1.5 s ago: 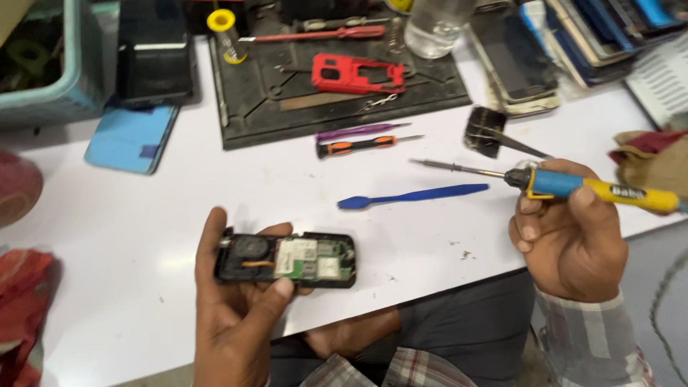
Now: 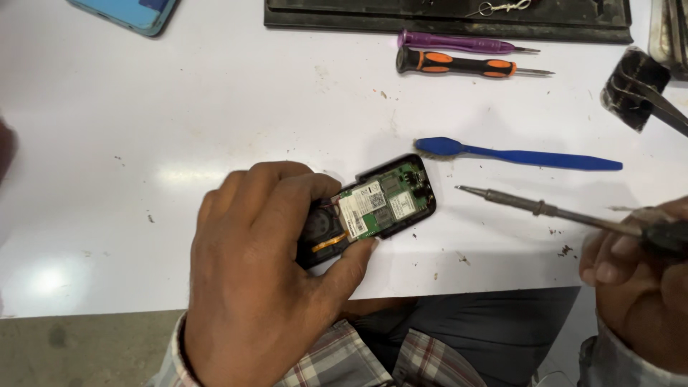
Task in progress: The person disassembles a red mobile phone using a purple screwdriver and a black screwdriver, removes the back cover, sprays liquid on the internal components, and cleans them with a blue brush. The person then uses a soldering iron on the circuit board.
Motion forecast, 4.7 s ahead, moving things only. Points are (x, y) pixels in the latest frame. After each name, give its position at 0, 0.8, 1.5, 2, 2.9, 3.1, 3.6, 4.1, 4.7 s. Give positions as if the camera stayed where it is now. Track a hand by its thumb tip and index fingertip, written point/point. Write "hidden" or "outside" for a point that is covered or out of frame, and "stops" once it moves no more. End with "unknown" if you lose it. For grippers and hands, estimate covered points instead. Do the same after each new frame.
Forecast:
opened black phone with exposed circuit board: (360, 213) (353, 203) (354, 205) (346, 208) (343, 215) (343, 215) (326, 224) (341, 209) (343, 200)
blue and yellow soldering iron: (669, 239) (639, 297) (661, 214) (647, 231) outside outside outside (628, 271) (598, 310)
left hand: (361, 251)/(329, 189) (357, 238)/(323, 190) (354, 240)/(322, 194) (348, 242)/(314, 196) (568, 334)/(546, 323) (478, 313)/(451, 279) (314, 251)/(272, 192) (337, 247)/(288, 186) (346, 234)/(296, 172)
right hand: (669, 270)/(645, 265) (604, 290)/(605, 285) (658, 253)/(634, 233) (631, 237)/(663, 211) outside/(639, 279) outside outside (635, 219)/(573, 233) (595, 273)/(566, 288)

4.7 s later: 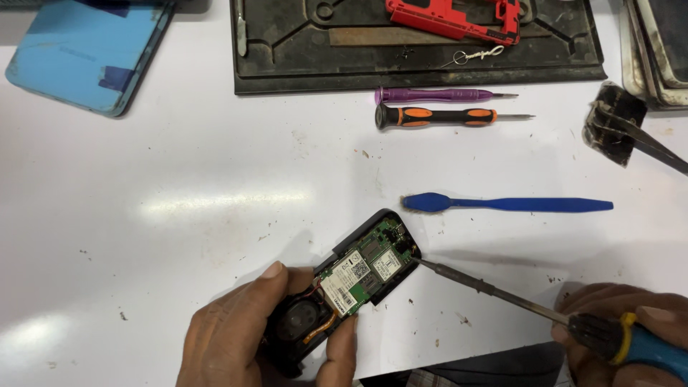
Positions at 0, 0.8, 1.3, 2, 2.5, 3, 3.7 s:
left hand: (346, 316)/(285, 262) (341, 321)/(292, 262) (341, 321)/(297, 266) (338, 325)/(289, 269) (340, 324)/(292, 269) (337, 331)/(285, 272) (339, 325)/(295, 271)
right hand: (604, 300)/(576, 315) (632, 295)/(580, 318) (625, 297)/(575, 321) (633, 294)/(582, 315) (625, 293)/(569, 316) (640, 288)/(589, 311) (618, 294)/(578, 309)

